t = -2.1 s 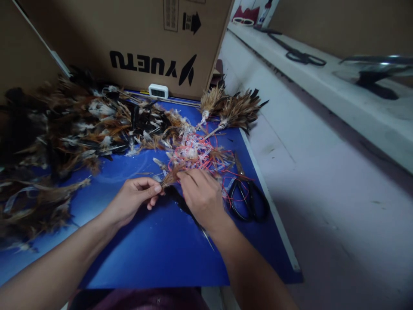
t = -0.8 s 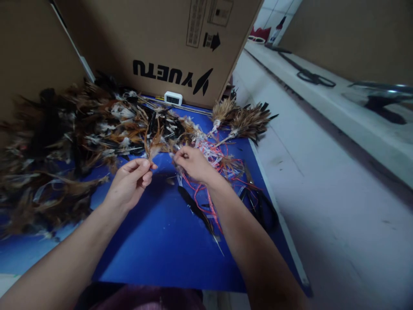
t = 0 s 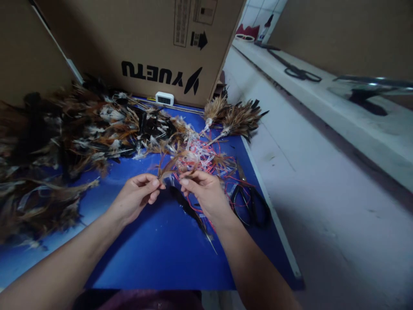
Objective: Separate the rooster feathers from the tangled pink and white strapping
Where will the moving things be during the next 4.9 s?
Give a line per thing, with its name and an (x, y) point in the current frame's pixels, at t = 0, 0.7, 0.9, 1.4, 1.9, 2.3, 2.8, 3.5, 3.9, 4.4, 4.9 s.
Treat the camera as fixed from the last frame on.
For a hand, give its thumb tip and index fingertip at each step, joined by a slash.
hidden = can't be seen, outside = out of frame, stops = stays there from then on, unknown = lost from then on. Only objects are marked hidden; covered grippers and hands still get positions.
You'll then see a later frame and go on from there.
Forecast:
small bunch of brown feathers: (165, 171) (179, 197) (179, 197) (180, 198) (170, 182) (132, 153) (137, 151) (136, 151) (131, 148) (123, 144) (122, 142)
left hand: (162, 181)/(161, 187) (170, 196)/(167, 201) (170, 196)/(167, 202) (171, 196)/(167, 202) (165, 190)/(162, 193) (137, 169)/(133, 171) (140, 168)/(135, 171) (139, 167)/(135, 171) (136, 164)/(131, 168) (128, 159)/(124, 164) (128, 157)/(125, 162)
right hand: (180, 181)/(182, 178) (174, 191)/(173, 190) (174, 192)/(171, 190) (172, 195)/(169, 194) (189, 173)/(187, 171) (178, 182)/(174, 182) (177, 177)/(175, 180) (207, 164)/(206, 159) (160, 183)/(162, 180) (180, 156)/(177, 153) (165, 151)/(164, 155)

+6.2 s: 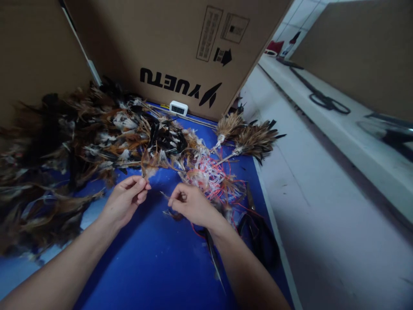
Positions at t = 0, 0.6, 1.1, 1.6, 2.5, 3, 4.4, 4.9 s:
small bunch of brown feathers: (148, 165) (157, 176) (164, 182) (167, 184) (167, 187) (158, 177) (159, 181) (160, 183)
small dark brown feather: (169, 200) (168, 193) (169, 191) hidden hidden hidden hidden hidden
small brown feather: hidden (174, 216) (174, 216) (174, 216) (174, 216) (172, 215) (177, 205) (173, 197)
left hand: (148, 181)/(145, 184) (157, 188)/(154, 195) (160, 191)/(158, 200) (161, 194)/(160, 201) (163, 195)/(161, 202) (158, 189)/(156, 197) (158, 193)/(156, 198) (159, 194)/(157, 202)
right hand: (172, 204)/(171, 203) (174, 195)/(167, 192) (177, 194)/(171, 193) (176, 197)/(172, 197) (176, 195)/(169, 191) (178, 212)/(177, 214) (179, 204)/(170, 198) (173, 193)/(173, 190)

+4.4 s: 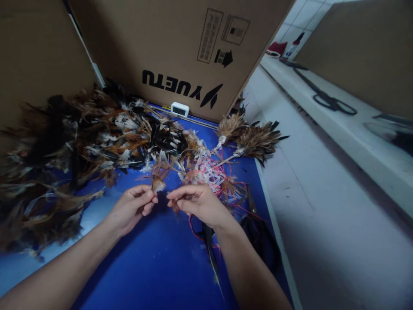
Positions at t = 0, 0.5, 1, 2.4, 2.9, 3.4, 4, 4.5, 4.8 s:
small bunch of brown feathers: (157, 181) (158, 183) (158, 185) (165, 193) stops
small brown feather: (174, 205) (171, 197) (169, 198) hidden hidden hidden hidden hidden hidden
left hand: (156, 192)/(155, 198) (157, 194)/(155, 202) (157, 196)/(155, 203) (161, 201)/(160, 208) (161, 200)/(161, 205) (161, 201)/(161, 209) stops
right hand: (177, 204)/(168, 198) (171, 193)/(171, 190) (168, 194)/(170, 193) (166, 199)/(165, 197) (172, 194)/(173, 187) (171, 195)/(172, 189) (171, 196)/(168, 192) (180, 185)/(180, 183) (184, 183)/(185, 180)

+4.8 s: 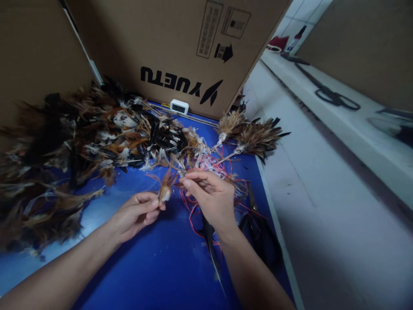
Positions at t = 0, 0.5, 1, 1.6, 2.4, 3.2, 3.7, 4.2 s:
small bunch of brown feathers: (165, 189) (156, 178) (155, 177) (167, 193) (167, 195) (159, 181) (136, 160) (138, 160)
left hand: (161, 202)/(162, 207) (156, 195)/(156, 199) (155, 194)/(154, 198) (163, 202)/(161, 209) (164, 208)/(163, 214) (156, 195)/(155, 200) (141, 179)/(139, 183) (141, 178)/(141, 182)
right hand: (184, 181)/(185, 178) (194, 173)/(197, 171) (172, 200)/(169, 197) (160, 202)/(163, 201) (161, 205)/(165, 210) (170, 194)/(169, 190) (175, 166)/(172, 166) (173, 169)/(171, 172)

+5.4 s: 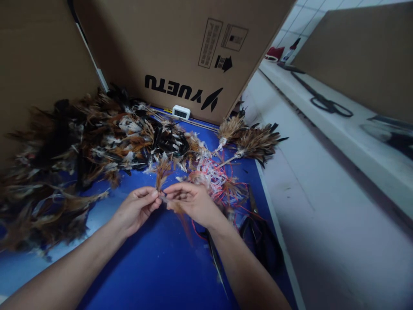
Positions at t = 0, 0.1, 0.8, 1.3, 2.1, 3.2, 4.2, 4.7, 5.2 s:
small bunch of brown feathers: (161, 178) (161, 178) (165, 187) (166, 190) (167, 187) hidden (161, 182) (176, 201) (174, 204)
long reddish-brown feather: (179, 211) (180, 213) (188, 195) (189, 196) hidden hidden hidden hidden hidden
brown feather with pale base: hidden hidden hidden hidden hidden (182, 181) (196, 173) (181, 195) hidden
left hand: (161, 194)/(157, 195) (161, 194)/(157, 197) (165, 199)/(166, 205) (166, 203)/(167, 209) (164, 200)/(163, 206) unknown
right hand: (166, 204)/(165, 192) (162, 206)/(162, 194) (171, 193)/(168, 190) (170, 195)/(167, 193) (182, 187)/(183, 180) (183, 183)/(181, 182) (196, 172)/(198, 167) (189, 190)/(176, 192) (175, 198)/(168, 203)

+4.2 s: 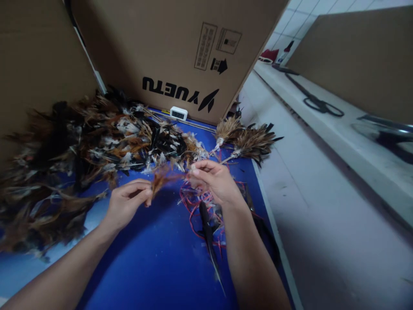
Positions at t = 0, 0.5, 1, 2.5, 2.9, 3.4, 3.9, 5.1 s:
small bunch of brown feathers: (158, 181) (173, 200) (171, 202) (172, 199) (149, 182) (117, 160) (120, 157) (159, 176)
brown feather with pale base: (192, 172) (177, 193) hidden hidden hidden hidden hidden hidden
small gray-brown feather: hidden hidden hidden hidden hidden (161, 162) (155, 163) (158, 198)
left hand: (153, 190)/(151, 200) (158, 200)/(163, 202) (161, 202)/(165, 203) (160, 201)/(160, 207) (150, 197)/(149, 199) (130, 184)/(125, 189) (129, 179)/(124, 184) (155, 191)/(153, 198)
right hand: (193, 171)/(194, 166) (185, 188)/(172, 190) (171, 197)/(165, 201) (202, 178)/(198, 177) (194, 179)/(189, 178) (168, 175)/(163, 173) (157, 168)/(153, 171) (158, 202)/(157, 202)

